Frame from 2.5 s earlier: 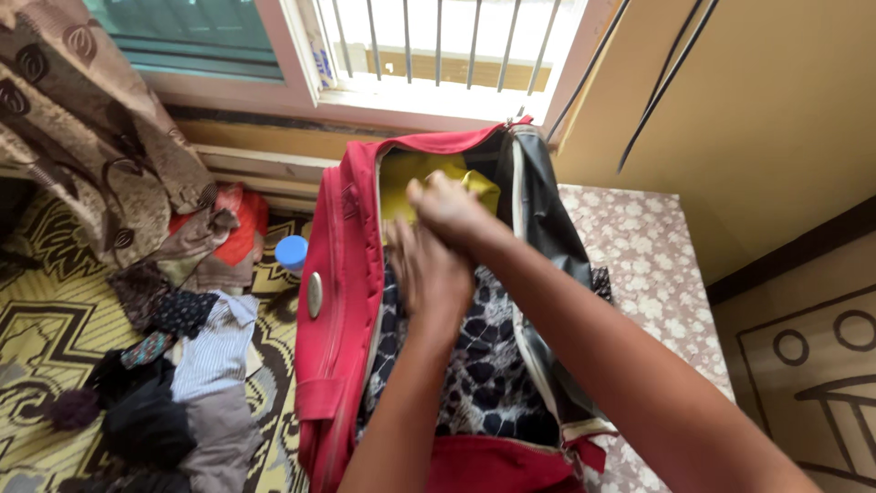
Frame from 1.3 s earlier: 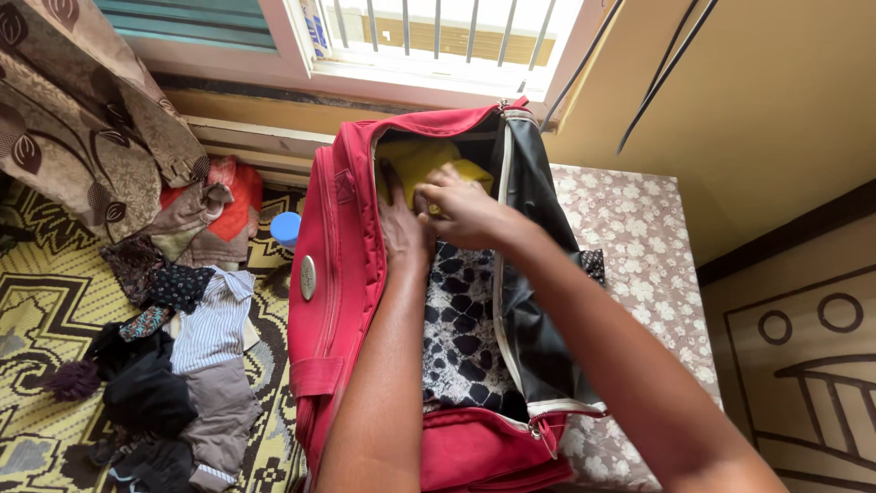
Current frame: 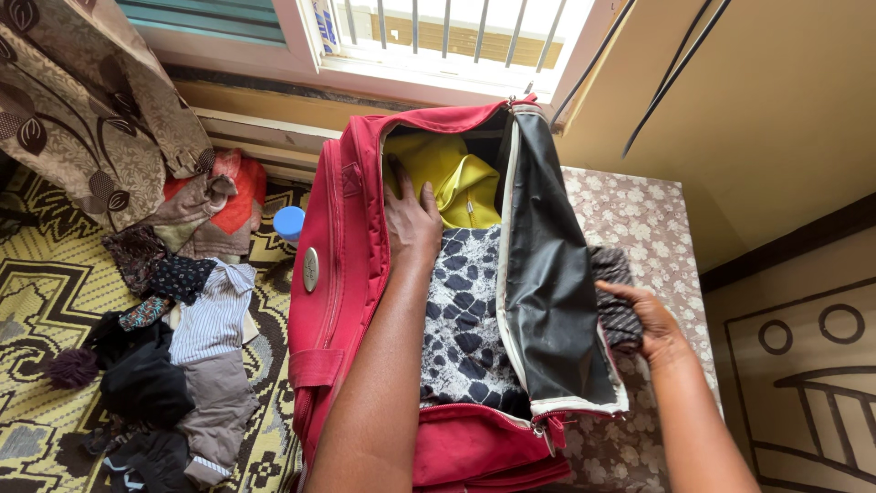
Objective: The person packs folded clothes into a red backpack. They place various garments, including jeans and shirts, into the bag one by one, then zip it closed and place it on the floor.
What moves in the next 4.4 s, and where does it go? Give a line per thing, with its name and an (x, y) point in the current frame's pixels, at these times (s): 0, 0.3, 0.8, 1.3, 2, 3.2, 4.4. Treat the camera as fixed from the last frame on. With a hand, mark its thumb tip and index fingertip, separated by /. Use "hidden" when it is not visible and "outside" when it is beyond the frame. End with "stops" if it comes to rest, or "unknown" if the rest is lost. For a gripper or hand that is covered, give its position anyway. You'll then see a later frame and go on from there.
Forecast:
dark dotted folded garment: (615, 297) (662, 274) (615, 223) (481, 227) (468, 205) (450, 176) (441, 182)
left hand: (429, 185)/(398, 166) (430, 183)/(396, 160) (453, 173)/(435, 175) (457, 185)/(398, 153) (462, 222)/(431, 151) (453, 208)/(453, 161) (496, 220)/(484, 164)
right hand: (602, 286)/(591, 285) (658, 270)/(671, 258) (660, 179)/(624, 188) (490, 195)/(486, 188) (470, 176)/(466, 158) (472, 220)/(460, 174) (636, 305)/(612, 305)

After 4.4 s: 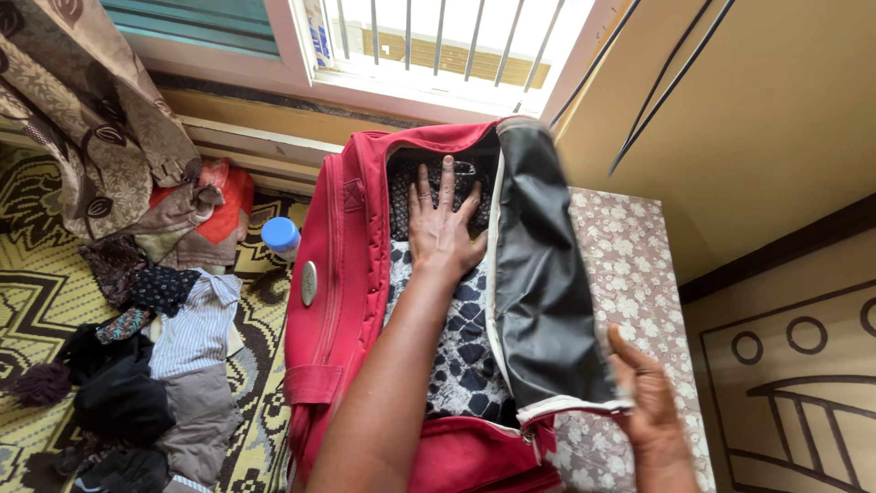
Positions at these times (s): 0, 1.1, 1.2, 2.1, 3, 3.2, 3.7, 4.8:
red backpack: (418, 312) (458, 295) (456, 293) (446, 296) (451, 290) (457, 290) (454, 292) (471, 278)
left hand: (487, 236)/(478, 182) (525, 402)/(516, 383) (566, 463)/(537, 418) (520, 461)/(506, 451) (485, 446)/(471, 447) (506, 446)/(488, 448) (503, 458)/(471, 466) (485, 429)/(482, 400)
right hand: (618, 325)/(594, 325) (566, 436)/(583, 422) (557, 441)/(566, 427) (564, 437)/(566, 428) (570, 435)/(567, 424) (531, 446)/(523, 409) (547, 438)/(546, 425) (514, 440)/(524, 420)

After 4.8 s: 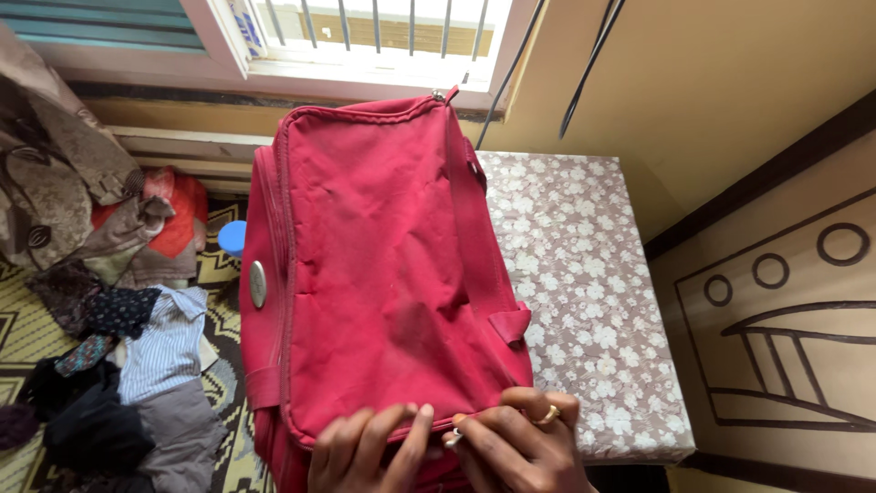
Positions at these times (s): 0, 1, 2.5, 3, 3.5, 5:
red backpack: (383, 281) (341, 279) (372, 282) (357, 306) (372, 273) (381, 272)
left hand: (430, 433)/(421, 406) (440, 429)/(426, 408) (444, 434)/(425, 442) (362, 213)/(349, 212) (430, 121)/(420, 120) (372, 95)/(383, 103)
right hand: (459, 440)/(462, 420) (479, 418)/(483, 395) (523, 407)/(520, 388) (474, 249)/(463, 242) (443, 125)/(435, 128) (430, 82)/(432, 107)

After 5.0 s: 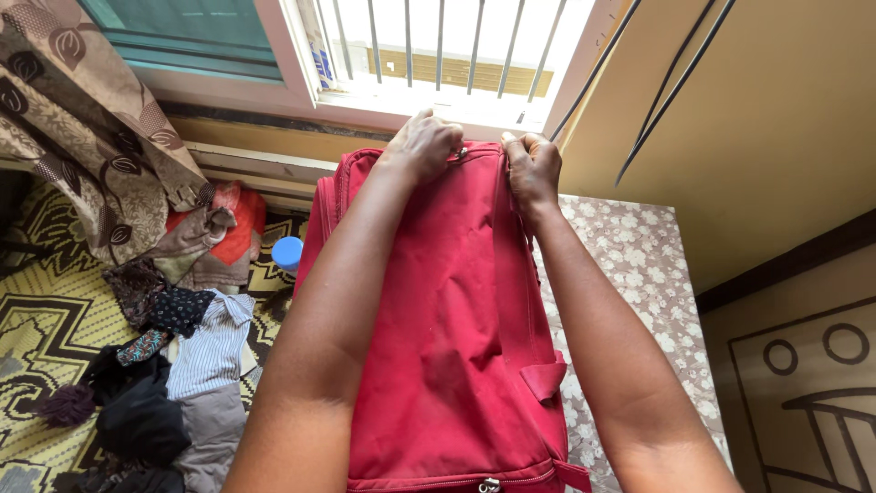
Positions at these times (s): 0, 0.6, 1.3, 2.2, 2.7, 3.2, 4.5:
red backpack: (428, 322) (424, 321) (424, 325) (416, 329) (423, 320) (426, 327) (442, 310)
left hand: (446, 141)/(456, 149) (378, 137)/(394, 142) (380, 138)/(371, 142) (376, 155)/(369, 152) (332, 177)/(341, 171) (344, 180)/(354, 177) (369, 363)/(365, 366)
right hand: (506, 134)/(505, 159) (517, 137)/(514, 160) (462, 129)/(459, 122) (404, 152)/(402, 148) (394, 158)/(393, 154) (369, 156)/(377, 159) (377, 164)/(380, 170)

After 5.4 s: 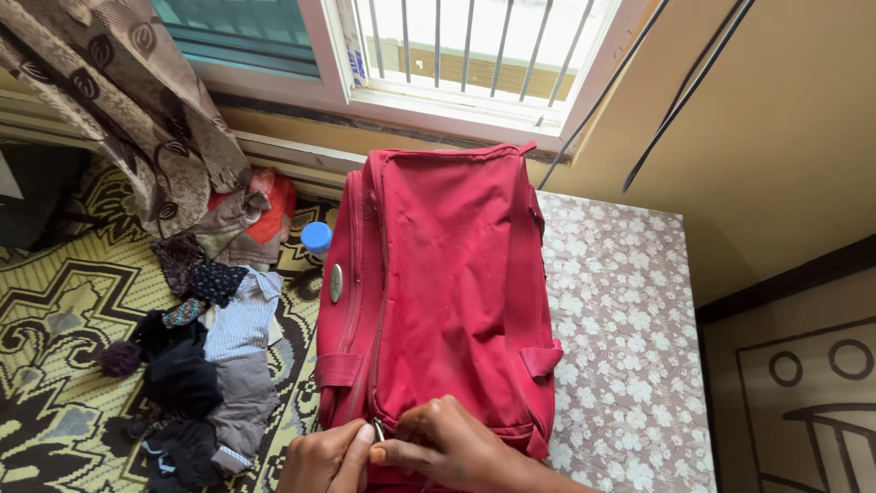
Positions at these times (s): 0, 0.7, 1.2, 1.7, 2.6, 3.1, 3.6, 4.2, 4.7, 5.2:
red backpack: (435, 301) (442, 318) (441, 313) (438, 318) (443, 320) (441, 326) (442, 330) (436, 321) (430, 328) (437, 325)
left hand: (364, 425)/(365, 441) (413, 384)/(375, 400) (391, 373)/(376, 401) (382, 440)/(401, 415) (379, 419)/(391, 397) (373, 439)/(385, 414) (367, 439)/(383, 413) (399, 452)/(418, 435) outside/(506, 470) (520, 466)/(504, 469)
right hand: (376, 452)/(407, 458) (391, 452)/(408, 457) (402, 444)/(419, 451) (400, 438)/(401, 466) (407, 435)/(415, 460) (407, 443)/(402, 424) (401, 467)/(409, 445) (500, 481)/(479, 452) (490, 466)/(489, 452) (489, 451)/(480, 437)

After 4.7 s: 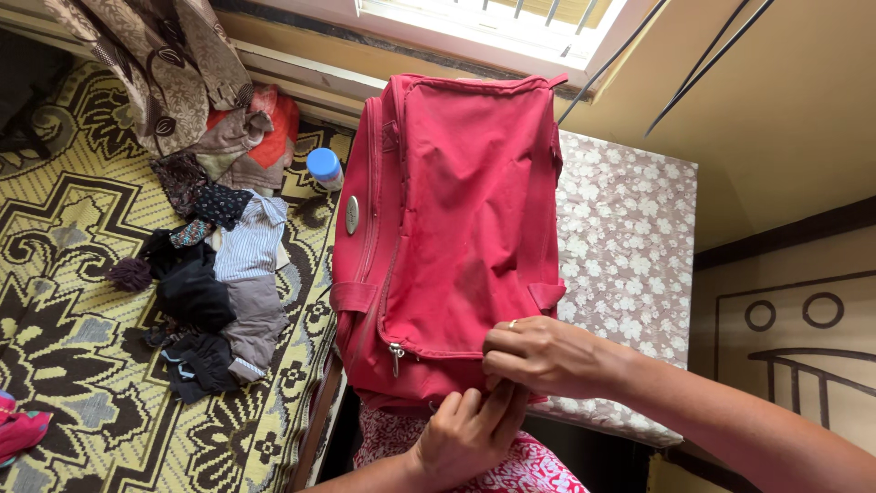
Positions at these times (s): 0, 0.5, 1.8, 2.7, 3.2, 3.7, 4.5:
left hand: (507, 413)/(515, 382) (528, 378)/(512, 380) (518, 387)/(516, 370) (474, 366)/(478, 350) (467, 351)/(469, 340) (535, 366)/(573, 350) (557, 354)/(549, 333)
right hand: (500, 377)/(501, 365) (500, 364)/(494, 351) (487, 357)/(491, 342) (516, 372)/(514, 363) (523, 385)/(526, 376) (517, 381)/(528, 384) (450, 393)/(466, 397)

